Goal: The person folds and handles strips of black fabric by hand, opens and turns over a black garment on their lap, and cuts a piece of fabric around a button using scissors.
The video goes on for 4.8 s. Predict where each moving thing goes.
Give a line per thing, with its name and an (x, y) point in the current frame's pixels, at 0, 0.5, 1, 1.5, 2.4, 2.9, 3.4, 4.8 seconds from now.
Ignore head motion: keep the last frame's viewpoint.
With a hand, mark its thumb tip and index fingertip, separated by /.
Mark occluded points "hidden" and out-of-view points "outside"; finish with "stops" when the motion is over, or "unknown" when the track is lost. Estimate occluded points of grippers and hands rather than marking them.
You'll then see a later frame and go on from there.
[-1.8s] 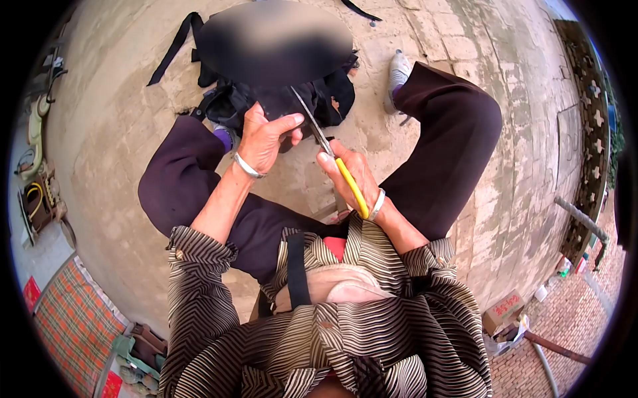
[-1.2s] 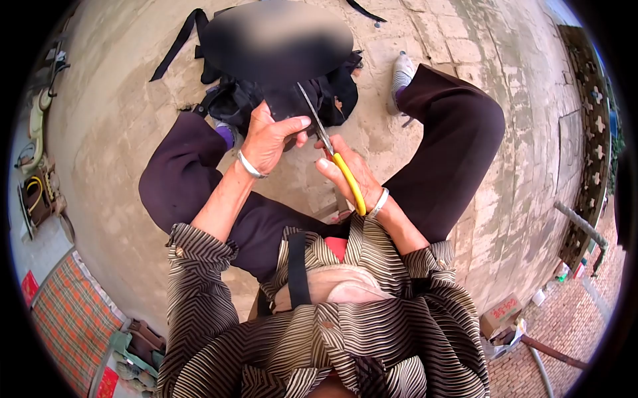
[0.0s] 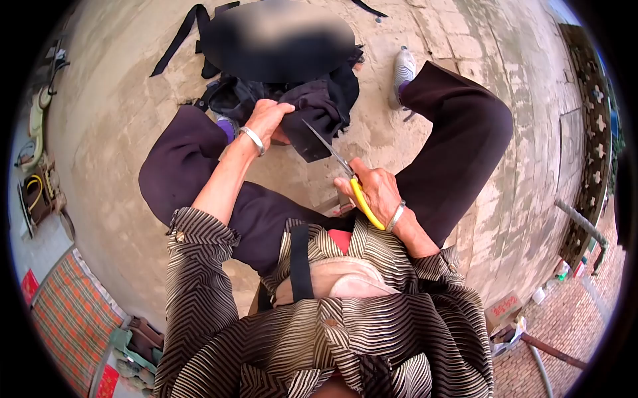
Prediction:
yellow-handled scissors: (350, 174) (344, 159) (345, 160) (347, 158) (341, 151) (340, 158) (336, 150) (336, 148)
dark purplish-black fabric piece: (310, 119) (299, 100) (303, 105) (307, 99) (307, 103) (306, 104) (307, 98) (307, 99)
left hand: (294, 105)/(292, 114) (280, 82)/(287, 76) (300, 100)/(284, 79) (319, 114)/(308, 78) (315, 116)/(298, 70) (308, 105)/(303, 76) (311, 112)/(296, 72) (315, 115)/(293, 64)
right hand: (337, 181)/(355, 176) (331, 166)/(343, 167) (331, 165)/(347, 169) (332, 164)/(348, 168) (327, 159)/(335, 157) (327, 162)/(338, 165) (328, 162)/(322, 150) (328, 158)/(324, 150)

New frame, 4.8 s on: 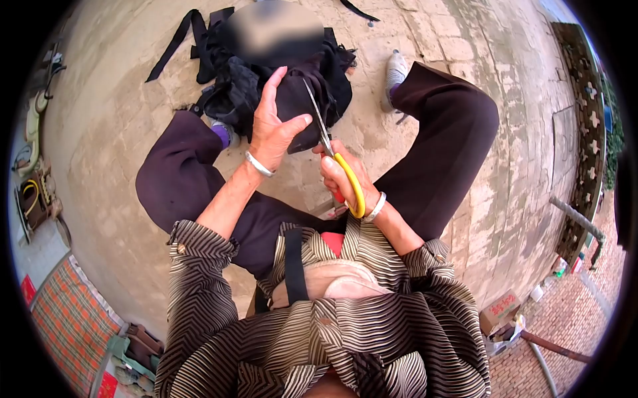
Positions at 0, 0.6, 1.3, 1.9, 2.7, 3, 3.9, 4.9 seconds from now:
yellow-handled scissors: (330, 150) (332, 149) (332, 170) (339, 171) (344, 163) (342, 160) stops
dark purplish-black fabric piece: (301, 102) (300, 101) (302, 115) (288, 109) (309, 112) (308, 106) stops
left hand: (309, 118)/(288, 69) (310, 118)/(287, 65) (287, 101)/(278, 77) (256, 79)/(261, 75) (308, 111)/(312, 83) (315, 115)/(305, 74) (315, 123)/(302, 73) (315, 122)/(297, 70)
right hand: (322, 160)/(318, 153) (318, 159)/(323, 153) (320, 178)/(337, 173) (327, 183)/(340, 174) (331, 172)/(343, 170) (329, 168)/(338, 170) (332, 177)/(332, 154) (326, 168)/(335, 165)

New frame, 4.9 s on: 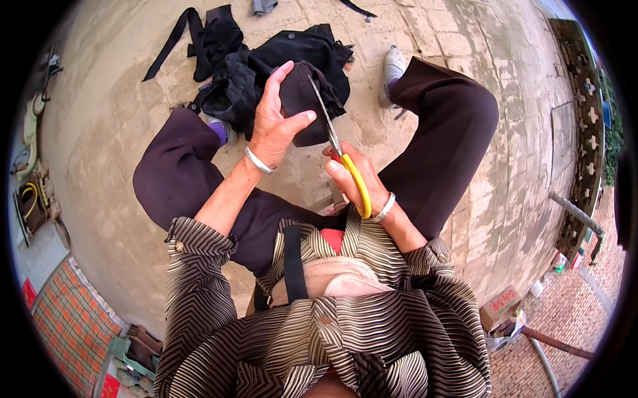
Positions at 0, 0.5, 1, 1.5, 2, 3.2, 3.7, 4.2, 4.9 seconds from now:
yellow-handled scissors: (339, 150) (339, 149) (336, 162) (342, 160) (342, 157) (339, 151) (335, 165) (340, 168) (338, 154)
dark purplish-black fabric piece: (306, 100) (308, 104) (301, 110) (300, 102) (301, 100) (312, 106) (300, 122) (301, 126) (288, 103)
left hand: (313, 116)/(294, 64) (314, 119)/(296, 67) (285, 84)/(301, 72) (306, 104)/(296, 67) (311, 111)/(293, 64) (303, 104)/(307, 73) (281, 96)/(295, 84) (278, 115)/(297, 88) (297, 104)/(282, 63)
right hand: (325, 162)/(333, 160) (325, 153)/(335, 159) (323, 167)/(338, 169) (331, 164)/(339, 169) (327, 178)/(331, 159) (327, 160)/(333, 163) (326, 174)/(335, 181) (331, 174)/(342, 181) (326, 159)/(336, 173)

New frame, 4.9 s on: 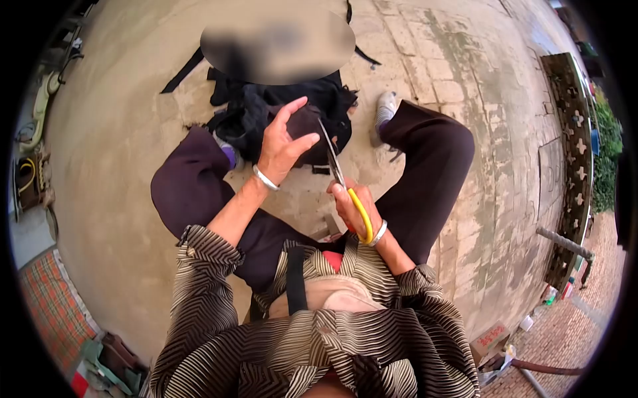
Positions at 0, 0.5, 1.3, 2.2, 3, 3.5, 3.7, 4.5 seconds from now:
dark purplish-black fabric piece: (308, 135) (309, 134) (309, 138) (309, 137) (306, 147) (308, 150) (311, 149) (313, 139)
left hand: (316, 137)/(306, 101) (317, 140)/(306, 102) (320, 146)/(307, 104) (320, 147)/(306, 101) (296, 128)/(305, 115) (289, 137)/(302, 121) (295, 139)/(310, 122) (318, 142)/(305, 106)
right hand: (334, 187)/(340, 201) (328, 194)/(334, 189) (330, 189)/(333, 191) (326, 185)/(332, 187) (327, 197)/(339, 199) (332, 198)/(340, 207) (334, 198)/(342, 207) (332, 195)/(344, 201)

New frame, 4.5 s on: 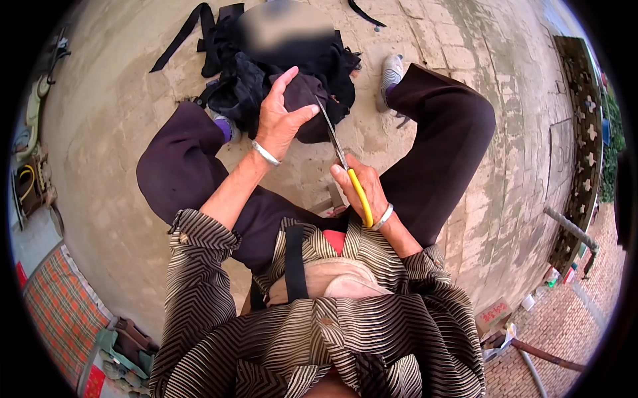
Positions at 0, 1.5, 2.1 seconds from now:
left hand: (315, 109)/(299, 70) (302, 92)/(312, 79) (295, 100)/(301, 80)

